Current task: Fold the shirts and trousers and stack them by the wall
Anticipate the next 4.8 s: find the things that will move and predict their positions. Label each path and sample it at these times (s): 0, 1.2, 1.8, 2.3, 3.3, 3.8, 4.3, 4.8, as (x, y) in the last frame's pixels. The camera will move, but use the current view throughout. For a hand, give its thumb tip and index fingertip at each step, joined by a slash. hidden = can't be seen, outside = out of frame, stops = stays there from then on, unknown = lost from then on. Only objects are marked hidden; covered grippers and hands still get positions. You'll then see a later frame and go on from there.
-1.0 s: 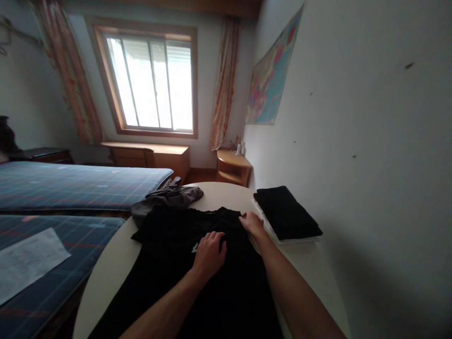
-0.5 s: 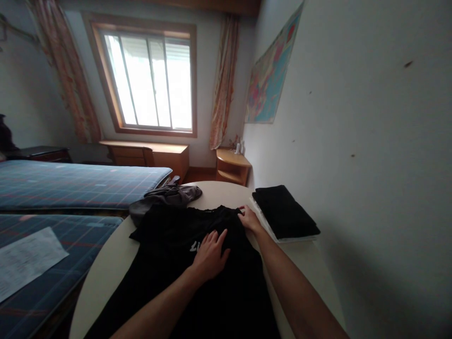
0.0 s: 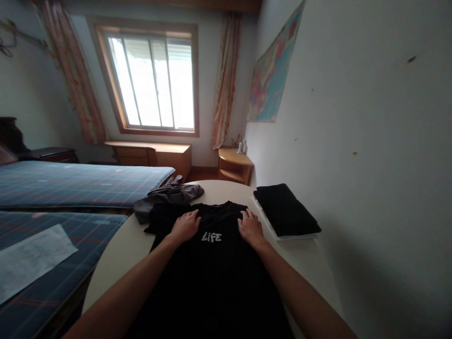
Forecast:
black printed T-shirt: (207, 264) (209, 265) (211, 267) (212, 267) (213, 266) (215, 266) (218, 264) (217, 263)
left hand: (200, 218)/(199, 211) (167, 236)/(171, 230) (172, 231)/(174, 223) (172, 230)/(172, 224) (173, 233)/(176, 224) (206, 241)/(204, 224) (215, 244)/(215, 224) (229, 257)/(236, 239)
right hand: (239, 220)/(241, 212) (237, 229)/(239, 219) (206, 293)/(214, 281) (205, 302)/(207, 301) outside outside/(182, 322) (245, 243)/(244, 232) (256, 237)/(258, 237)

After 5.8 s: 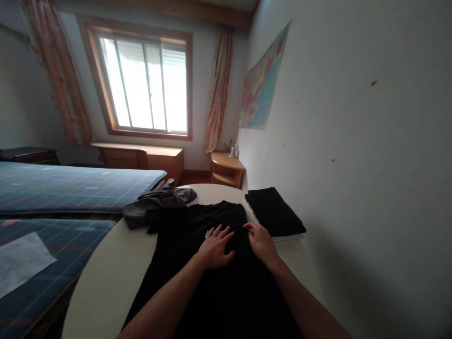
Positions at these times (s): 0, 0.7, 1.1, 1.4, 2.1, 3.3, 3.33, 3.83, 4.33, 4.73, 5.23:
black printed T-shirt: (206, 264) (203, 266) (203, 267) (203, 267) (202, 264) (198, 256) (198, 256) (198, 259) (201, 260) (203, 255) (209, 249)
left hand: (235, 256)/(236, 233) (232, 238)/(235, 229) (237, 232)/(237, 225) (235, 234)/(238, 226) (222, 234)/(226, 230) (225, 234)/(230, 230) (225, 235)/(230, 230) (213, 228)/(217, 225) unknown
right hand: (252, 232)/(243, 227) (247, 264)/(248, 259) (255, 270)/(253, 267) (267, 269)/(257, 258) (236, 229)/(237, 231) (225, 208)/(224, 203) (225, 208)/(224, 203) (216, 219)/(217, 211) (221, 222)/(223, 215) (223, 219)/(224, 212) (225, 209)/(225, 204)

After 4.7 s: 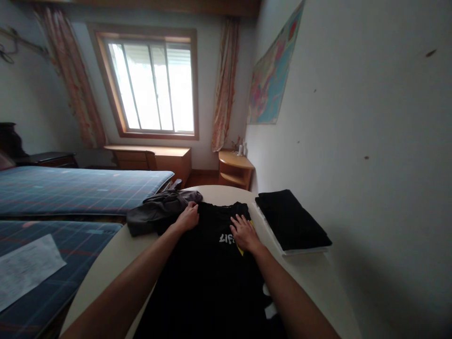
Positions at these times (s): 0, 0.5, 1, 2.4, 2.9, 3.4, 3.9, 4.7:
black printed T-shirt: (209, 266) (216, 259) (213, 266) (212, 267) (211, 271) (211, 280) (211, 287) (211, 285)
left hand: (198, 215)/(200, 208) (206, 214)/(206, 202) (199, 231)/(199, 219) (178, 243)/(178, 243) (179, 244)/(178, 243) (179, 248)/(179, 246) stops
right hand: (231, 225)/(231, 217) (233, 214)/(233, 208) (214, 230)/(216, 221) (236, 236)/(236, 234) (244, 257)/(242, 256) (245, 297)/(244, 297) outside outside

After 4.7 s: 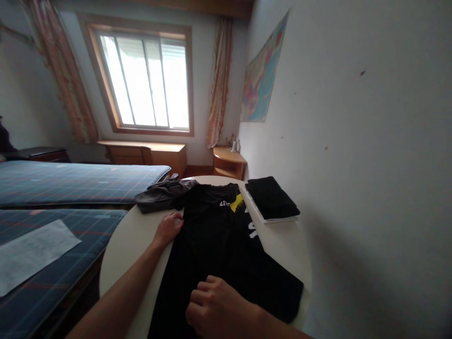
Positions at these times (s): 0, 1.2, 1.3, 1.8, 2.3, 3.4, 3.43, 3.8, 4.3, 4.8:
left hand: (182, 220)/(183, 220) (195, 227)/(197, 221) (195, 227)/(197, 221) (232, 231)/(237, 227) (240, 222)/(242, 220) (226, 221)/(226, 214) (220, 217)/(221, 210) (178, 204)/(172, 199) (177, 189)/(176, 188) (206, 189)/(207, 185)
right hand: (185, 329)/(193, 319) (256, 298)/(242, 269) (256, 304)/(241, 277) (252, 260)/(245, 256) (248, 256)/(242, 257) (246, 283)/(234, 255) (244, 273)/(234, 252) (223, 233)/(222, 221) (213, 244)/(212, 225) (213, 244)/(212, 226)

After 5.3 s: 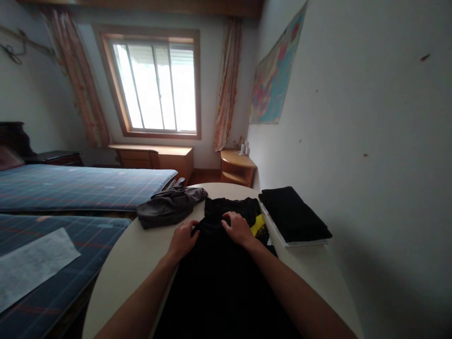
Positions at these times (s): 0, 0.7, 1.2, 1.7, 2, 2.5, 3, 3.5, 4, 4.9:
black printed T-shirt: (225, 259) (225, 253) (226, 252) (222, 253) (223, 253) (225, 252) (225, 252) (225, 252) (234, 256) (237, 252)
left hand: (197, 231)/(199, 225) (197, 233)/(200, 231) (194, 231)/(199, 230) (193, 231)/(199, 229) (196, 231)/(199, 231) (193, 227)/(193, 228) (195, 229)/(195, 226) (198, 233)/(197, 230) (222, 235)/(223, 231) (232, 261)/(233, 239)
right hand: (223, 222)/(223, 219) (207, 199)/(211, 201) (214, 203)/(217, 198) (226, 211)/(224, 207) (215, 210)/(212, 203) (205, 207)/(208, 203) (203, 211)/(209, 208) (204, 216)/(206, 207) (226, 209)/(221, 202) (227, 228)/(231, 218)

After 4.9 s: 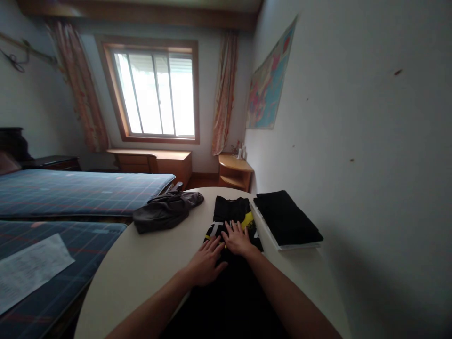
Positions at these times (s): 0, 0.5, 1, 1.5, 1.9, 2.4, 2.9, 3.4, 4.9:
left hand: (226, 264)/(227, 243) (215, 256)/(215, 248) (209, 292)/(213, 271) (211, 297)/(225, 298) (221, 312)/(223, 314) (225, 327)/(237, 323) outside outside outside/(246, 295)
right hand: (222, 232)/(226, 222) (221, 223)/(224, 215) (233, 252)/(231, 238) (234, 260)/(229, 250) (234, 259)/(230, 250) (234, 261)/(229, 247) (233, 264)/(229, 249) (233, 265)/(230, 251) (227, 251)/(230, 232)

